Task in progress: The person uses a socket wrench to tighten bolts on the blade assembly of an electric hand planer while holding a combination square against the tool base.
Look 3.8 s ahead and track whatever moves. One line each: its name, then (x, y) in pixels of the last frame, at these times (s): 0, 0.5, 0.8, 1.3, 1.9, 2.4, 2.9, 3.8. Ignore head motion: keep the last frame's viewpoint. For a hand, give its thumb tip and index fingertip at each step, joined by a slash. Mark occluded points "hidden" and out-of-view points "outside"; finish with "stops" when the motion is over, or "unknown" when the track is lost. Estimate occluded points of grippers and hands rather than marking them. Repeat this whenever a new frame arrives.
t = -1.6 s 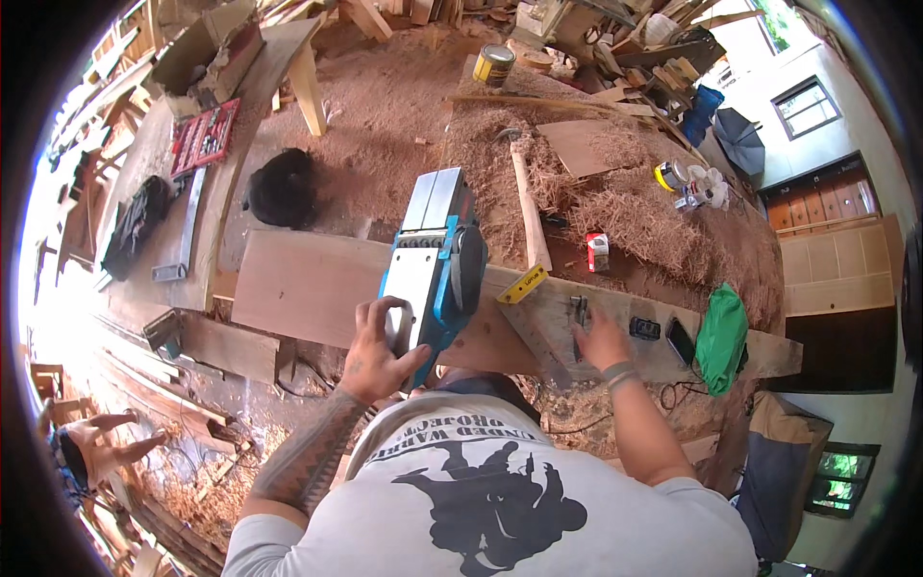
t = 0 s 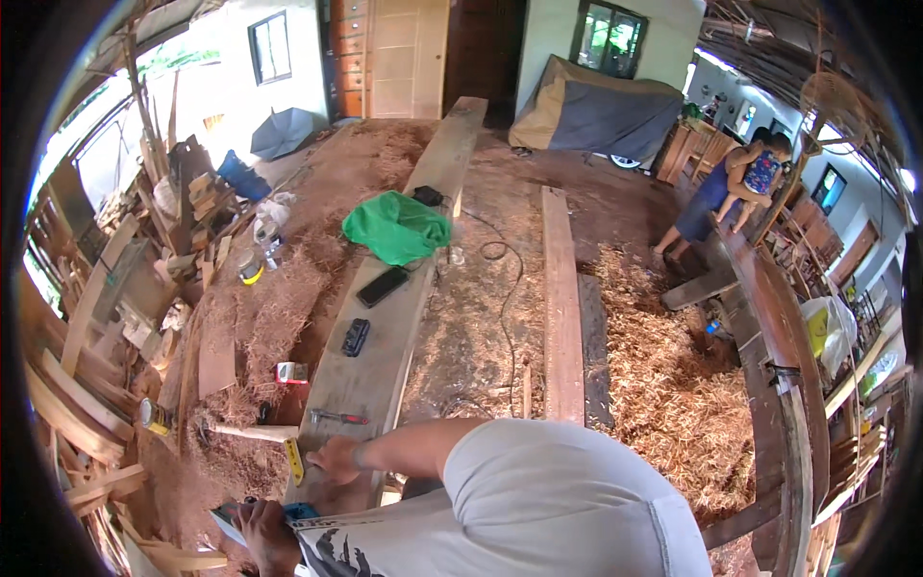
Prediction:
blue electric hand planer: (248, 522) (252, 555) (280, 576) (280, 545) stops
yellow-handled metal square: (297, 462) (275, 536) outside (322, 564) (332, 560) (341, 551) (348, 551) (349, 550)
left hand: (297, 523)/(291, 524) outside/(300, 540) outside (350, 561)/(328, 561) (359, 562)/(335, 562) (364, 558)/(345, 559) stops
right hand: (323, 488)/(313, 461) (316, 524)/(277, 519) (349, 573)/outside (243, 512)/(241, 509) (255, 528)/(236, 529) stops

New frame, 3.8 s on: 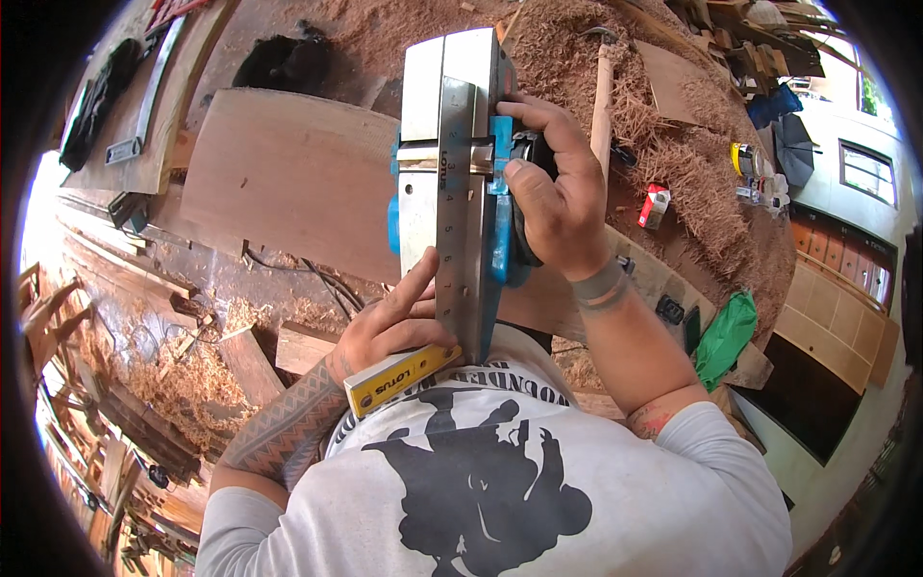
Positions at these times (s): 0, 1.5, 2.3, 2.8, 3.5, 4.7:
blue electric hand planer: (456, 188) (457, 184) (469, 173) (468, 170) (461, 170) (460, 171)
yellow-handled metal square: (443, 303) (439, 296) (452, 283) (460, 278) (473, 273) (470, 275)
ratchet socket wrench with red and black handle: (613, 292) (613, 292) (613, 292) (623, 276) (518, 172) (519, 173)
left hand: (443, 355)/(448, 337) (445, 349)/(446, 329) (452, 333)/(449, 314) (456, 331)/(455, 312) (459, 338)/(460, 312) (459, 329)/(459, 307)
right hand: (516, 166)/(507, 113) (512, 151)/(506, 113) (602, 223)/(629, 218) (625, 250)/(631, 256) (555, 160)/(556, 141) (549, 184)/(558, 158)

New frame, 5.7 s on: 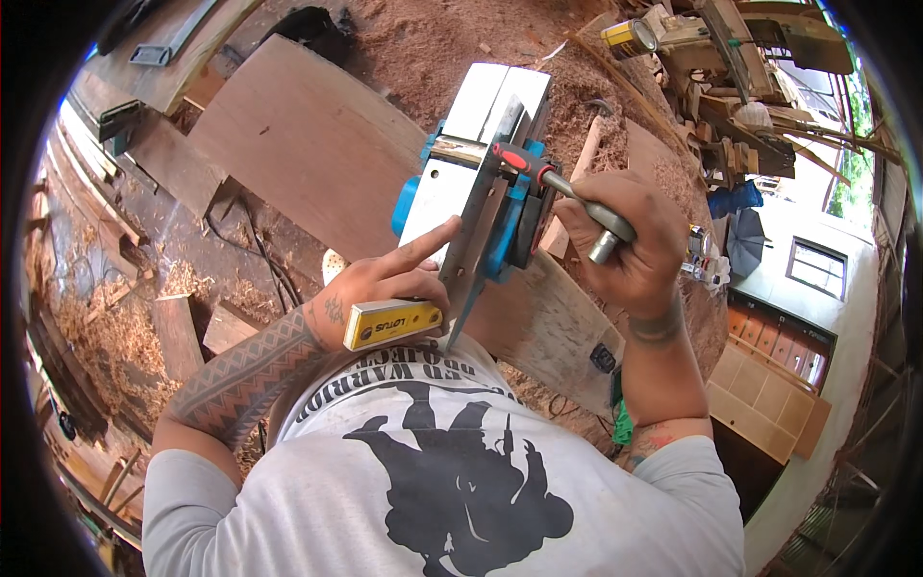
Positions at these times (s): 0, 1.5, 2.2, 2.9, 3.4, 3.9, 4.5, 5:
yellow-handled metal square: (447, 277) (446, 276) (438, 277) (428, 282) stops
ratchet socket wrench with red and black handle: (565, 186) (574, 188) (526, 304) (538, 297) stops
right hand: (560, 201)/(581, 190) (559, 201)/(578, 190) (522, 306)/(525, 287) (528, 169)/(530, 140) (523, 176)/(528, 142) (522, 175)/(526, 141) (524, 164)/(525, 140) (526, 174)/(526, 144)

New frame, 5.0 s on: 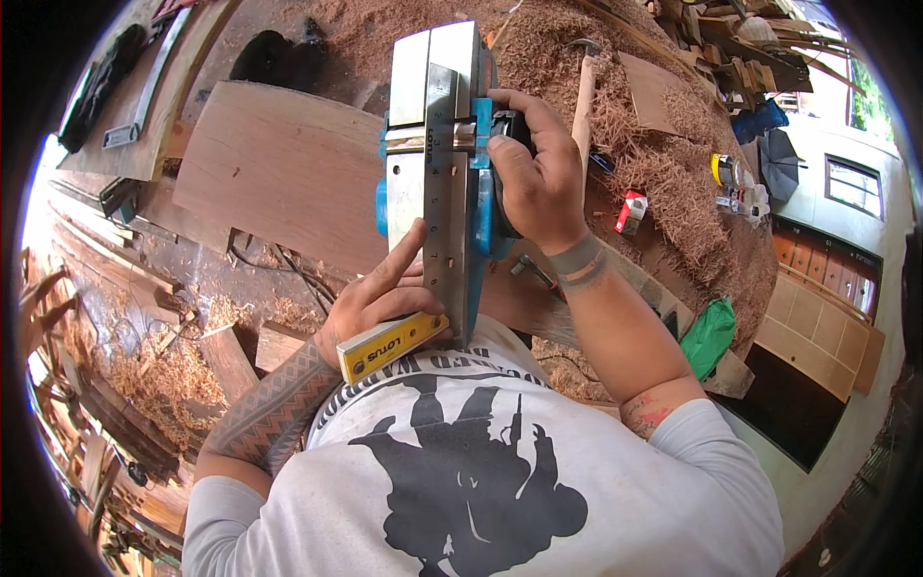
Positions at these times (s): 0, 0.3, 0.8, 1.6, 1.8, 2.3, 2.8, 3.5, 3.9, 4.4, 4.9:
right hand: (496, 141)/(492, 108) (494, 138)/(493, 106) (493, 138)/(493, 104) (492, 134)/(491, 106) (492, 134)/(491, 105) (490, 134)/(490, 105) (492, 137)/(490, 105) (513, 137)/(507, 106) (546, 189)/(549, 178) (497, 116)/(498, 97) (544, 158)/(539, 156)

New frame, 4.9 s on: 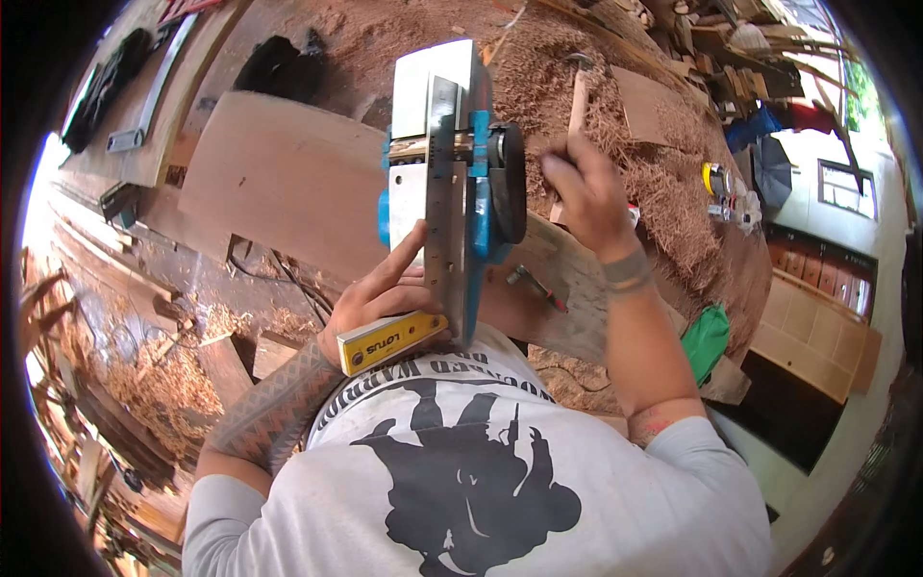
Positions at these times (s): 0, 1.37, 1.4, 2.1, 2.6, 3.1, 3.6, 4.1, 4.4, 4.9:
ratchet socket wrench with red and black handle: (539, 286) (528, 152) (529, 151) (527, 163) (556, 268) (533, 285) stops
right hand: (541, 173)/(536, 171) (518, 164)/(520, 155) (518, 162)/(521, 154) (518, 175)/(523, 168) (549, 274)/(545, 257) (532, 224)/(536, 210) (498, 143)/(500, 120) (493, 153)/(497, 117) stops

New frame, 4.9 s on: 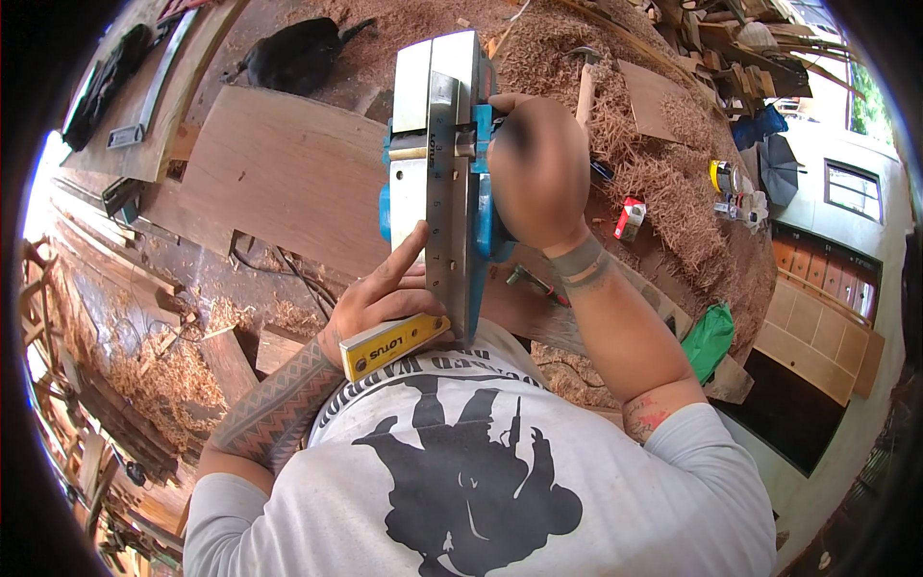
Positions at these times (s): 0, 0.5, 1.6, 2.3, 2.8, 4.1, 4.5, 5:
right hand: (495, 144)/(496, 110) (499, 141)/(492, 108) (496, 142)/(490, 111) (496, 138)/(490, 107) (493, 140)/(490, 109) (494, 145)/(489, 110) (491, 147)/(487, 113) (531, 289)/(542, 274)

